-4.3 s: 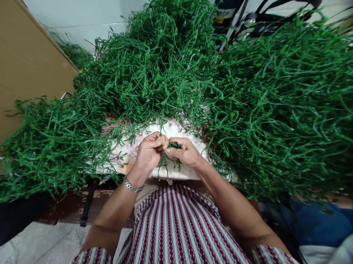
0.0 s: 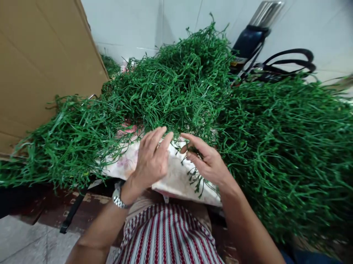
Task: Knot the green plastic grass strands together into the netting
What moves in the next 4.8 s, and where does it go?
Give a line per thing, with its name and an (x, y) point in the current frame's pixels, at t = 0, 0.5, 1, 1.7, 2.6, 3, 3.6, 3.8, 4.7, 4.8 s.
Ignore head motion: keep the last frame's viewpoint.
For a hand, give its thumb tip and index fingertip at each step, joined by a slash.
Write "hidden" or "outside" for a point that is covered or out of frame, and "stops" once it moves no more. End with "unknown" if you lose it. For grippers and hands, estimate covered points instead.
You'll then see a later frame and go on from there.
green plastic grass sprig: (190, 165) (173, 158) (179, 168) (179, 165) (173, 168) (175, 165) (178, 164) (173, 164) (179, 178) (180, 179)
left hand: (168, 154)/(175, 137) (155, 153)/(161, 149) (176, 164)/(181, 165) (173, 164)/(179, 164) (171, 161)/(171, 162) (172, 161)/(172, 162) (172, 164)/(173, 164) (167, 161)/(169, 159) (171, 178)/(179, 186) (162, 178)/(172, 186)
right hand: (187, 152)/(182, 133) (191, 161)/(185, 158) (186, 165)/(180, 159) (187, 169)/(177, 170) (180, 172)/(175, 168) (179, 168)/(176, 165) (180, 173)/(183, 178) (182, 179)/(185, 182) (187, 181)/(184, 182) (202, 185)/(199, 190)

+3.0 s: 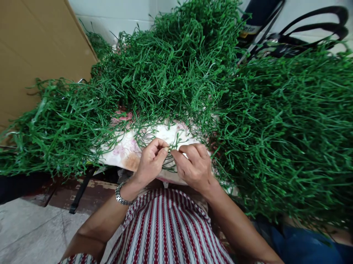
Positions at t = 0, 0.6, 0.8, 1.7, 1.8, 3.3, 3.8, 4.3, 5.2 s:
green plastic grass sprig: (170, 152) (174, 151) (169, 151) (175, 165) (175, 165) (171, 169) (163, 158) (168, 153) (170, 147)
bunch of small green plastic tips: hidden hidden hidden hidden hidden (177, 164) (191, 152) (177, 151) (216, 149)
left hand: (167, 147)/(168, 149) (168, 151)/(170, 150) (163, 147)/(165, 146) (166, 165)/(175, 172) (157, 164)/(167, 173) (174, 165)/(163, 166) (168, 150)/(159, 154) (176, 139)/(170, 143) (177, 130)/(173, 135)
right hand: (175, 155)/(171, 151) (177, 160)/(180, 165) (178, 165)/(181, 168) (183, 167)/(181, 168) (199, 171)/(195, 176) (173, 168)/(178, 170) (188, 159)/(185, 161) (168, 152)/(168, 155) (202, 144)/(195, 146)

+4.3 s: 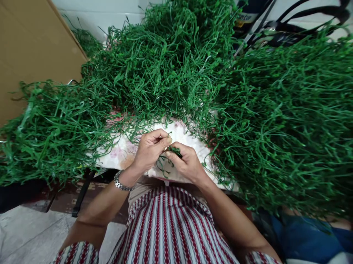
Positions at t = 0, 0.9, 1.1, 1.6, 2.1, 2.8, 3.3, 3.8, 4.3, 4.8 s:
green plastic grass sprig: (166, 154) (167, 148) (167, 149) (167, 146) (165, 152) (167, 160) (167, 158) (171, 162) (170, 172) (169, 155)
bunch of small green plastic tips: (175, 151) (215, 148) (182, 151) (176, 153) (177, 151) (181, 159) (182, 156) (177, 163) (176, 176) (180, 160)
left hand: (173, 139)/(167, 144) (174, 130)/(170, 135) (174, 130)/(169, 136) (165, 144)/(170, 141) (166, 148)/(160, 152) (170, 151)/(164, 157) (170, 152)/(170, 155) (163, 155)/(166, 161) (155, 166)/(156, 173) (165, 153)/(163, 158)
right hand: (166, 153)/(166, 156) (200, 144)/(193, 146) (177, 151)/(171, 145) (178, 152)/(168, 147) (170, 150)/(165, 145) (171, 159)/(179, 167) (175, 155)/(180, 164) (180, 162)/(176, 164) (176, 171)/(172, 171) (174, 158)/(170, 154)

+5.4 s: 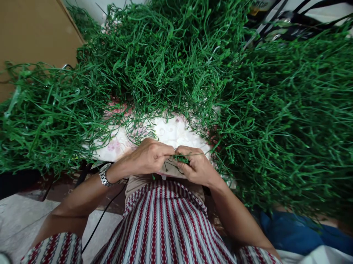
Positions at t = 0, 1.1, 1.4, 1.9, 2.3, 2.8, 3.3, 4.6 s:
green plastic grass sprig: (171, 159) (170, 149) (167, 148) (169, 146) (166, 144) (162, 150) (169, 147) (160, 158)
bunch of small green plastic tips: (181, 159) (208, 142) (187, 152) (194, 146) (174, 148) (174, 151) (171, 157) (183, 153)
left hand: (163, 153)/(165, 161) (165, 147)/(167, 152) (165, 142)/(165, 146) (166, 144)/(165, 147) (168, 139)/(166, 142) (168, 136)/(165, 138) (168, 144)/(168, 150) (167, 155)/(166, 157)
right hand: (177, 160)/(179, 164) (198, 141)/(193, 143) (181, 150)/(171, 141) (184, 141)/(177, 138) (168, 149)/(166, 150) (168, 153)/(167, 154) (175, 156)/(168, 153) (171, 157)/(170, 160)

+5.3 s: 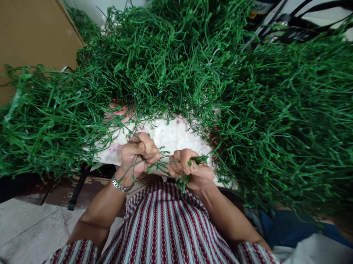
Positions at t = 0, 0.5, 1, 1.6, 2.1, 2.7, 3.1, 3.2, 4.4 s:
green plastic grass sprig: (154, 158) (165, 148) (171, 143) (169, 146) (164, 144) (162, 143) (167, 148) (165, 145) (170, 150)
bunch of small green plastic tips: (199, 160) (200, 150) (188, 146) (187, 148) (221, 147) (170, 152) (182, 149) (180, 149) (183, 156)
left hand: (152, 145)/(149, 156) (174, 134)/(174, 138) (183, 133)/(184, 135) (177, 139)/(176, 140) (170, 127)/(167, 132) (173, 126)/(176, 130) (162, 149)/(168, 146) (161, 144)/(165, 147) (166, 152)/(169, 157)
right hand: (189, 161)/(187, 168) (188, 147)/(184, 147) (174, 147)/(171, 143) (176, 148)/(176, 152) (206, 138)/(203, 139) (171, 152)/(163, 149) (171, 149)/(170, 149) (173, 147)/(168, 142) (169, 157)/(171, 159)

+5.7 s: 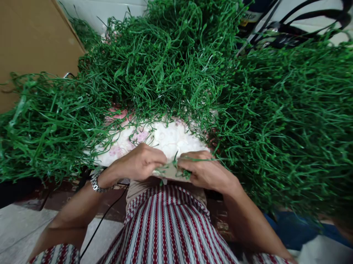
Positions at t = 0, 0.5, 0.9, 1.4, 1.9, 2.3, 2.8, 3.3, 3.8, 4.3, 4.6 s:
green plastic grass sprig: (168, 164) (172, 149) (165, 147) (166, 147) (167, 140) (168, 140) (165, 144) (166, 149) (160, 144) (164, 146) (171, 141)
bunch of small green plastic tips: (186, 173) (227, 175) (178, 151) (175, 158) (172, 153) (179, 155) (184, 150) (178, 158) (240, 162) hidden hidden
left hand: (158, 159)/(160, 168) (165, 146)/(167, 148) (166, 143)/(165, 144) (168, 142)/(165, 145) (169, 133)/(165, 138) (172, 134)/(168, 138) (170, 136)/(166, 137) (172, 144)/(169, 144) (163, 136)/(160, 139) (167, 141)/(164, 141) (173, 136)/(171, 135)
right hand: (192, 169)/(183, 170) (208, 153)/(206, 153) (171, 148)/(168, 148) (165, 154)/(171, 161) (170, 150)/(170, 155) (169, 149)/(172, 155) (172, 147)/(172, 152) (170, 157)/(168, 160) (219, 149)/(218, 148) outside (215, 148)/(209, 140)

